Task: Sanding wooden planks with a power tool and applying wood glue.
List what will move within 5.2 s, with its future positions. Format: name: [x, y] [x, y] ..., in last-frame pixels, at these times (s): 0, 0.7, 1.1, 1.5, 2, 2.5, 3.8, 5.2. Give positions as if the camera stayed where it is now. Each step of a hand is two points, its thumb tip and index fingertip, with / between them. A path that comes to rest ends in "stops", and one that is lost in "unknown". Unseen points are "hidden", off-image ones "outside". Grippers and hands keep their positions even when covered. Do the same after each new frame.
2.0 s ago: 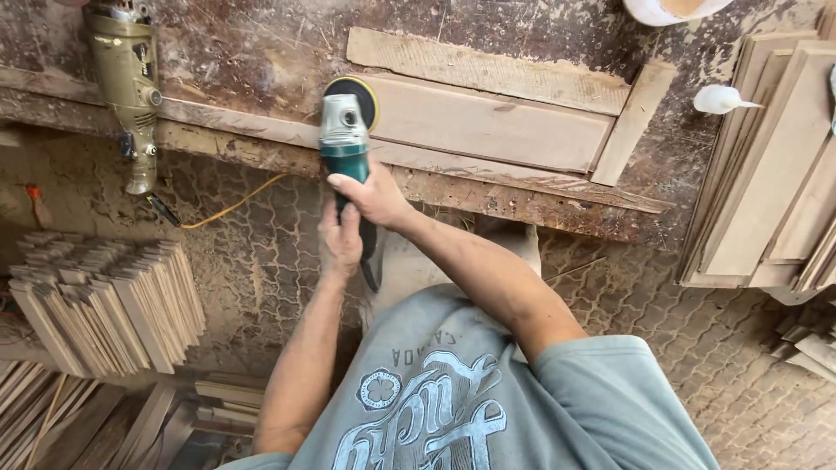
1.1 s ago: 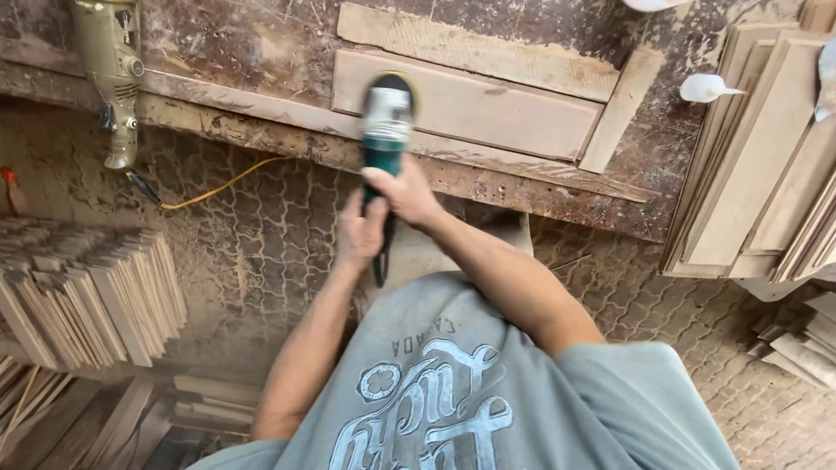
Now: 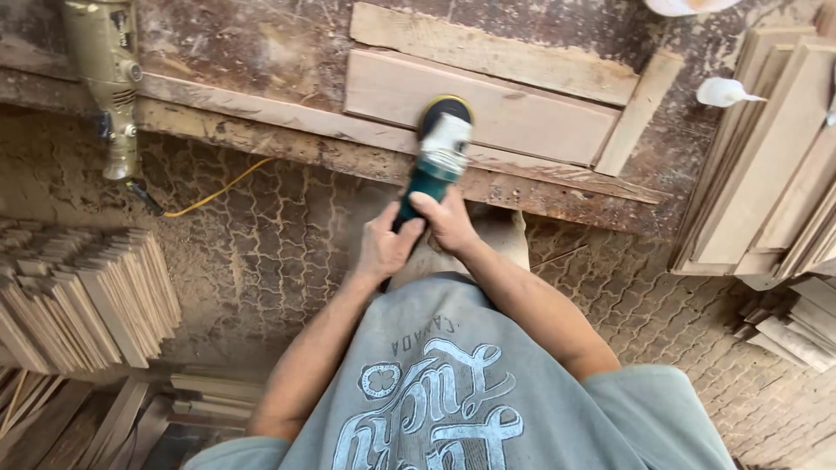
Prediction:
teal angle grinder with yellow sanding pad: [434, 176] [524, 212] [393, 222] [309, 305] [241, 281] [216, 257] [237, 290] [230, 233]
pale wooden plank: [481, 111] [481, 111] [481, 111] [478, 107] [413, 137] [330, 113] [9, 83] [9, 83]
pale wooden plank: hidden hidden outside outside outside outside outside [419, 98]
left hand: [420, 219]/[411, 208] [506, 256]/[485, 236] [413, 261]/[381, 215] [334, 305]/[327, 300] [256, 278]/[253, 275] [229, 255]/[230, 254] [254, 286]/[240, 277] [265, 242]/[224, 204]
right hand: [416, 197]/[412, 192] [503, 233]/[491, 219] [462, 195]/[467, 153] [369, 122]/[348, 71] [364, 155]/[378, 119] [304, 92]/[298, 79] outside [314, 84]/[268, 60]

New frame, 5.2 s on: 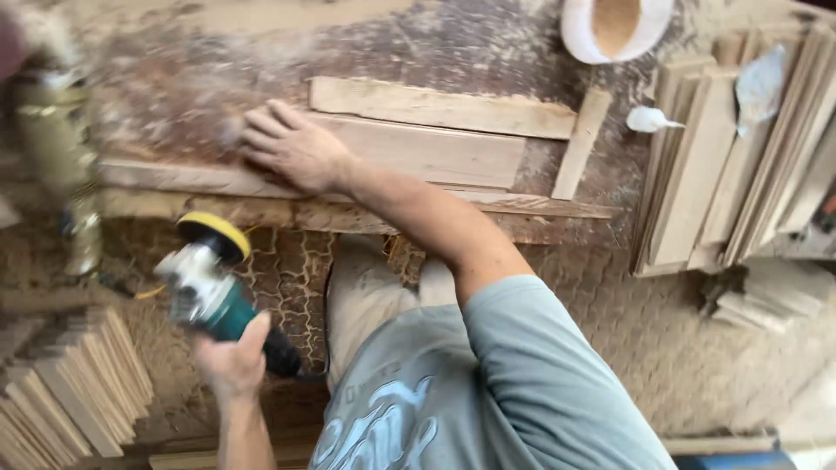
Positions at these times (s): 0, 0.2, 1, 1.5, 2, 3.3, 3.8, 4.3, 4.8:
teal angle grinder with yellow sanding pad: [229, 313] [226, 313] [303, 232] [465, 206] [367, 196] [483, 224] [283, 250] [272, 341] [254, 359]
pale wooden plank: [392, 154] [431, 153] [442, 157] [474, 165] [474, 165] [474, 165] [432, 167] [221, 199] outside
left hand: [264, 316]/[219, 285] [259, 314]/[215, 290] [334, 249]/[300, 230] [476, 236]/[433, 206] [388, 224]/[345, 205] [482, 259]/[449, 229] [310, 262]/[277, 256] [290, 336]/[275, 345] [270, 345]/[274, 353]
right hand: [291, 154]/[244, 137] [321, 170]/[289, 148] [474, 176]/[497, 119] [585, 203]/[602, 181] [565, 155]/[585, 165] [561, 145]/[585, 154] [507, 166]/[531, 131] [273, 223]/[265, 208] outside

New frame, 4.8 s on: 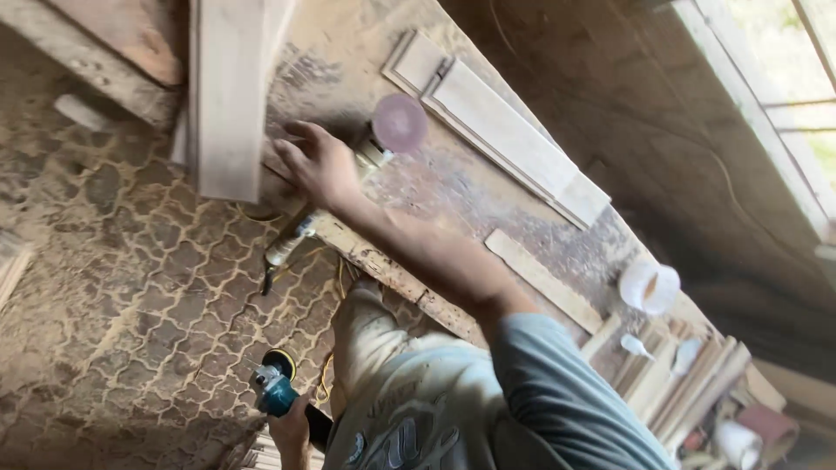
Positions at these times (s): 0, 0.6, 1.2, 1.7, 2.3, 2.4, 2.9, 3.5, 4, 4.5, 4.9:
teal angle grinder with yellow sanding pad: [278, 398] [279, 399] [420, 396] [510, 327] [518, 326] [495, 316] [560, 371] [563, 383] [428, 356] [332, 424] [285, 418]
pale wooden plank: [503, 128] [510, 165] [539, 311] [546, 316] [546, 316] [546, 316] [546, 316] [546, 316] [547, 320] [443, 278] [256, 86]
left hand: [306, 390]/[296, 399] [304, 398]/[279, 402] [439, 410]/[416, 391] [515, 345]/[499, 323] [520, 353]/[502, 326] [504, 337]/[483, 315] [548, 392]/[538, 359] [544, 400]/[541, 371] [444, 370]/[424, 351] [358, 423]/[344, 424] [310, 411]/[300, 416]
right hand: [277, 144]/[289, 126] [503, 199]/[524, 153] [542, 341]/[553, 318] [576, 374]/[589, 364] [593, 354]/[599, 346] [590, 346]/[594, 340] [594, 337]/[596, 336] [588, 335]/[593, 336] [572, 338]/[583, 326] [455, 300]/[458, 288] [279, 133]/[286, 121]

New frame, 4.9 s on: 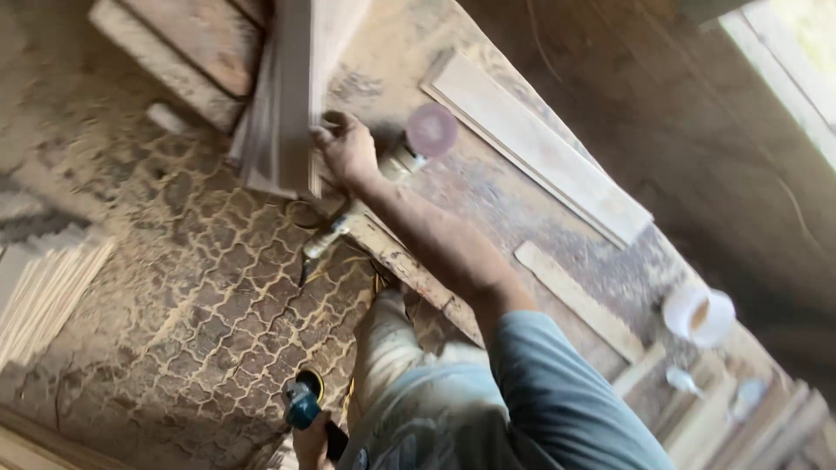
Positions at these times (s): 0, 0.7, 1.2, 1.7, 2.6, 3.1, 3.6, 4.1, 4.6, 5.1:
teal angle grinder with yellow sanding pad: [304, 410] [304, 375] [304, 349] [397, 389] [609, 389] [451, 284] [589, 389] [442, 291] [586, 398] [426, 288]
pale wooden plank: [298, 85] [390, 197] stops
long pale wooden plank: [536, 146] [515, 158] [493, 284] [508, 288] [501, 276] stops
right hand: [315, 128]/[323, 119] [553, 163]/[559, 154] [526, 296]/[535, 294] [561, 327]/[571, 323] [637, 405]/[641, 399] [612, 366]/[619, 375] [620, 359]/[621, 371] [622, 363]/[626, 374] stops

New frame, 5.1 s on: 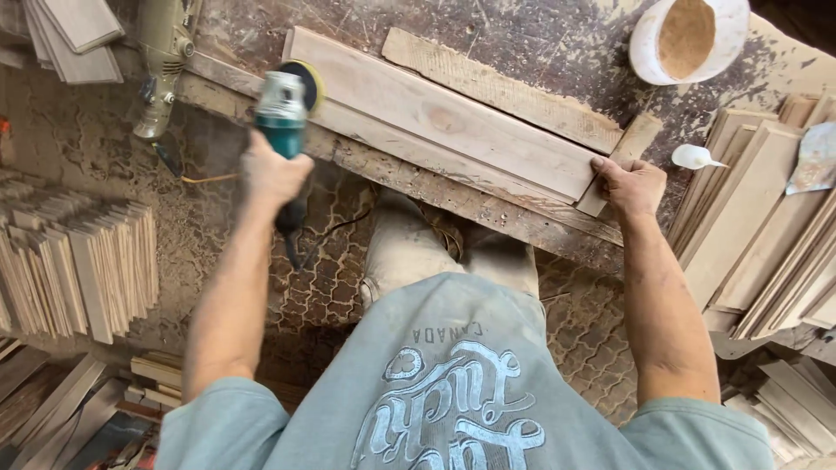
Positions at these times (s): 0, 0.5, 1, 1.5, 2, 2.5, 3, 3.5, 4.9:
teal angle grinder with yellow sanding pad: [281, 131] [284, 182] [288, 232] [291, 281] [210, 258] [172, 228] [190, 275] [37, 125] outside
long pale wooden plank: [441, 115] [441, 115] [441, 115] [443, 102] [472, 126] outside outside outside outside
right hand: [599, 161]/[609, 173] [568, 145]/[564, 152] [535, 221]/[537, 219] [442, 150]/[449, 120] [380, 73]/[407, 55] outside outside [21, 51]/[65, 52] [286, 122]/[313, 117]

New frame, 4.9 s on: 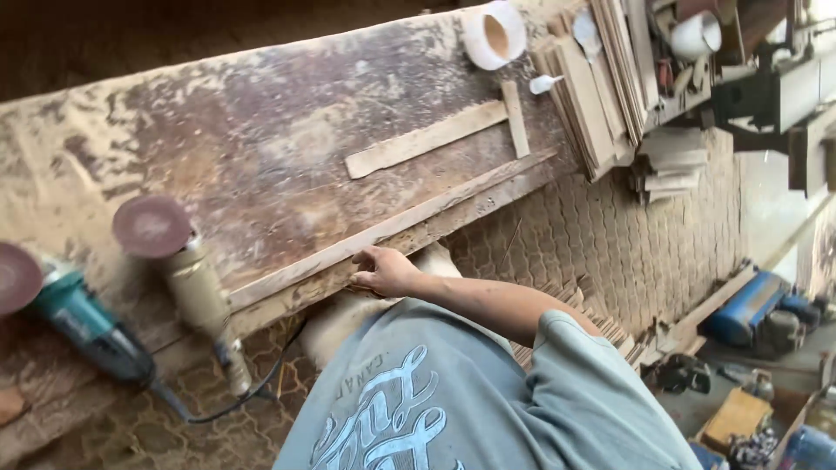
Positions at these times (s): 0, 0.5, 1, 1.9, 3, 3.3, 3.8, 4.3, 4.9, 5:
olive-gold angle grinder: [199, 294] [199, 294] [199, 294] [199, 294] [377, 268] [440, 271] [391, 228] [503, 171] [418, 208] [443, 197]
short pale wooden plank: [585, 104] [585, 104] [580, 87] [433, 165] stops
right hand: [354, 278]/[357, 260] [492, 212]/[492, 203] [587, 147]/[616, 113] [503, 167]/[483, 142] [481, 284]/[441, 278] [503, 256]/[482, 243] [502, 232]/[480, 213] [528, 174]/[517, 170] [514, 188]/[509, 160] [524, 186]/[520, 160]

